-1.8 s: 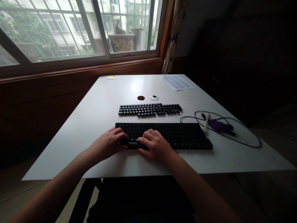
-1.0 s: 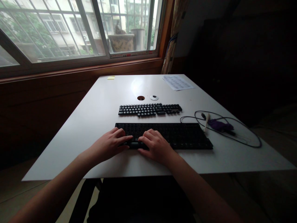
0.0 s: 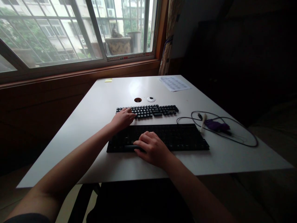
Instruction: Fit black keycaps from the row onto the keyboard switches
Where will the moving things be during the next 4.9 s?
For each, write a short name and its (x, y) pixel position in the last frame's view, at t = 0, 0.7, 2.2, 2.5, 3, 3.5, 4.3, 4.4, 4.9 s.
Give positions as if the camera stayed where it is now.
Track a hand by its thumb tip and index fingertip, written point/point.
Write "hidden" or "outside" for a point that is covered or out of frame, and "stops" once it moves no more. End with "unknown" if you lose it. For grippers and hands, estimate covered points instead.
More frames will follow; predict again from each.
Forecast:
black keycap: (136, 117) (135, 117) (137, 140) (137, 141) (136, 141) (133, 142) stops
left hand: (134, 118)/(136, 117) (133, 119)/(135, 119) (138, 142)/(137, 142) (136, 143)/(137, 142) (136, 143)/(137, 141) (130, 137)/(132, 136) (113, 129)/(113, 128) stops
right hand: (136, 150)/(135, 145) (137, 148)/(135, 145) (148, 135)/(145, 136) (148, 136)/(145, 136) (147, 136)/(144, 137) (145, 136)/(142, 137) (139, 144)/(139, 146) (138, 144)/(139, 147) (138, 147)/(139, 147)

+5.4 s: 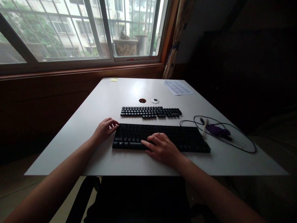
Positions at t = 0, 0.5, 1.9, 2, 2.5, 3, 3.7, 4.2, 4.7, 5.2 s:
black keycap: (143, 116) (143, 116) (143, 116) (143, 116) (143, 116) (143, 116) (143, 117) (144, 117) (132, 117) (131, 117)
left hand: (119, 125)/(119, 125) (118, 126)/(119, 125) (143, 117)/(144, 116) (142, 117)/(144, 116) (142, 118)/(144, 117) (143, 119)/(144, 118) (142, 118)/(142, 117) (144, 119)/(145, 117) (132, 118)/(132, 117) (131, 119)/(131, 117)
right hand: (147, 151)/(142, 142) (147, 150)/(143, 140) (149, 149)/(144, 139) (148, 149)/(144, 140) (148, 149)/(144, 139) (149, 149)/(145, 140) (158, 141)/(153, 137) (161, 138)/(157, 135) (149, 144)/(145, 128) (147, 149)/(142, 131)

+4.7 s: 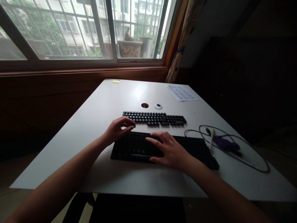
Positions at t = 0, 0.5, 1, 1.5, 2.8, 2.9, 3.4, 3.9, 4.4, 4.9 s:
black keycap: (134, 126) (133, 126) (134, 129) (135, 129) (144, 146) (145, 147) (146, 148) (143, 150) stops
left hand: (134, 128)/(134, 125) (132, 128)/(133, 125) (133, 130)/(135, 128) (134, 131)/(135, 128) (145, 150)/(142, 144) (146, 151)/(143, 145) (146, 152)/(144, 148) (142, 146)/(141, 146) stops
right hand: (151, 158)/(147, 139) (148, 162)/(144, 141) (148, 162)/(144, 141) (148, 158)/(144, 141) (154, 148)/(150, 143) (153, 151)/(149, 144) (153, 153)/(147, 149) (150, 153)/(146, 150) stops

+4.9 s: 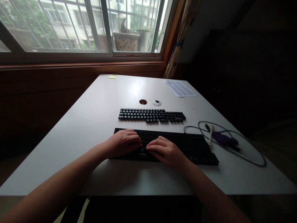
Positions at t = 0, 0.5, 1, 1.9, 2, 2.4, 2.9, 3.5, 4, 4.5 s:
left hand: (141, 145)/(139, 145) (141, 145)/(140, 146) (136, 160)/(145, 160) (138, 146)/(131, 149) (139, 145)/(130, 149) (132, 134)/(125, 140) (131, 132)/(123, 138) (124, 127)/(117, 132) (124, 130)/(126, 129) (123, 130)/(125, 131)
right hand: (151, 152)/(147, 150) (151, 152)/(147, 152) (152, 155)/(146, 153) (151, 155)/(147, 154) (151, 156)/(148, 156) (154, 154)/(150, 154) (153, 154)/(146, 150) (157, 137)/(153, 135) (148, 121)/(147, 119) (147, 124)/(146, 123)

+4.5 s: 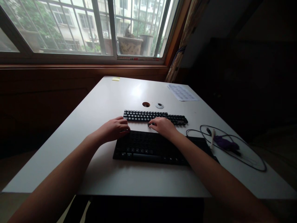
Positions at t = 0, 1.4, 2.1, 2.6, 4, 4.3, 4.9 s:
black keycap: (149, 125) (156, 150) (155, 151) (155, 152) (156, 151) (154, 151) (160, 146)
left hand: (128, 131)/(129, 132) (128, 131)/(126, 134) (128, 132)/(132, 133) (128, 132)/(133, 133) (130, 132)/(132, 134) (129, 131)/(132, 134) (139, 146)/(153, 143)
right hand: (151, 126)/(149, 125) (157, 152)/(156, 151) (157, 153)/(156, 151) (157, 154)/(156, 152) (161, 157)/(156, 154) (158, 155)/(154, 153) (163, 148)/(166, 147)

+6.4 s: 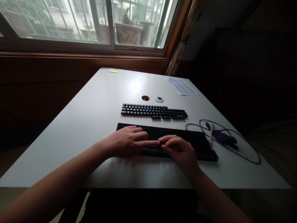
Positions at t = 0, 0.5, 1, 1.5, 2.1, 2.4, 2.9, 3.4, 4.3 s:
black keycap: (161, 143) (161, 143) (162, 143) (156, 144) (154, 146) (154, 146) (150, 146) stops
left hand: (142, 145)/(158, 143) (142, 143)/(157, 141) (143, 145)/(160, 144) (139, 138)/(145, 137) (138, 138)/(142, 138) (137, 137)/(142, 137) (126, 117)/(129, 117) (107, 103)/(111, 101) (106, 103)/(109, 103)
right hand: (163, 147)/(166, 147) (163, 147)/(167, 146) (163, 147)/(167, 147) (159, 147)/(159, 147) (158, 148)/(155, 148) (158, 149)/(155, 147) (155, 157)/(155, 149) stops

